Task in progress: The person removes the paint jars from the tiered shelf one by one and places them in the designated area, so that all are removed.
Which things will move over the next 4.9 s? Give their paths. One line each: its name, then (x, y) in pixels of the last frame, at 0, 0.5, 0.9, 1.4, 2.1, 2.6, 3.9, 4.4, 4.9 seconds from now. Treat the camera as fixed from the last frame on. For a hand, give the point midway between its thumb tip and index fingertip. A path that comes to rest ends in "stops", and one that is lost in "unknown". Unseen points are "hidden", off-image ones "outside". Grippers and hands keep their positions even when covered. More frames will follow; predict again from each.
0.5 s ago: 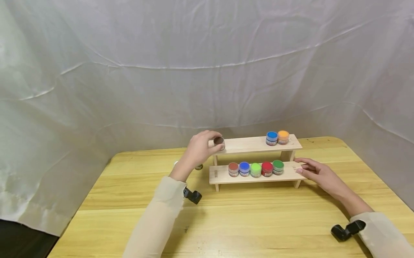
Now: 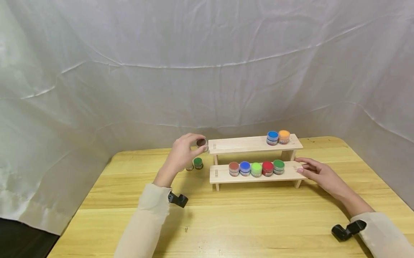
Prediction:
dark brown paint jar: (202, 144) (186, 148) (178, 153) (171, 156) (166, 162) (166, 165) (169, 166) stops
left hand: (208, 143) (192, 147) (183, 151) (176, 154) (170, 159) (171, 162) (172, 161) (173, 156) (186, 150)

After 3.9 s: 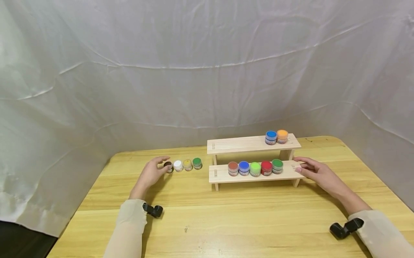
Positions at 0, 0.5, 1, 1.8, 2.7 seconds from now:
left hand: (171, 162) (172, 157) (185, 150) (217, 143) (252, 138)

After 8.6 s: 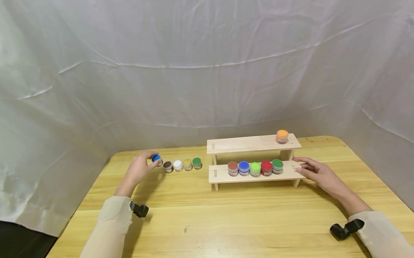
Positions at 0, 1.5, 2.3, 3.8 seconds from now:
left hand: (161, 157) (161, 162) (176, 153) (234, 144)

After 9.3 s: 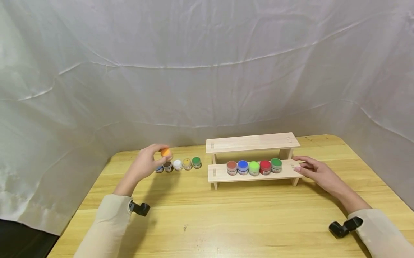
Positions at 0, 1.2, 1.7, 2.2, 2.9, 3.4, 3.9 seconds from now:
orange paint jar: (166, 154) (145, 165) (147, 168) stops
left hand: (172, 152) (148, 161) (152, 165) (153, 165) (152, 160) (163, 157) (182, 160)

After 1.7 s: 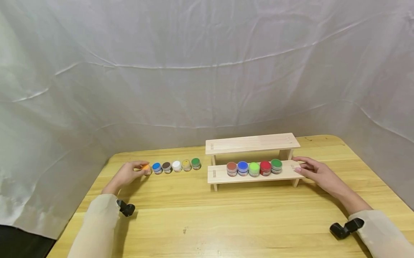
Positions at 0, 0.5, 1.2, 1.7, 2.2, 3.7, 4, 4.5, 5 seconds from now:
left hand: (151, 166) (152, 166) (151, 162) (163, 159) (181, 162) (232, 165) (236, 167) (237, 167) (236, 171)

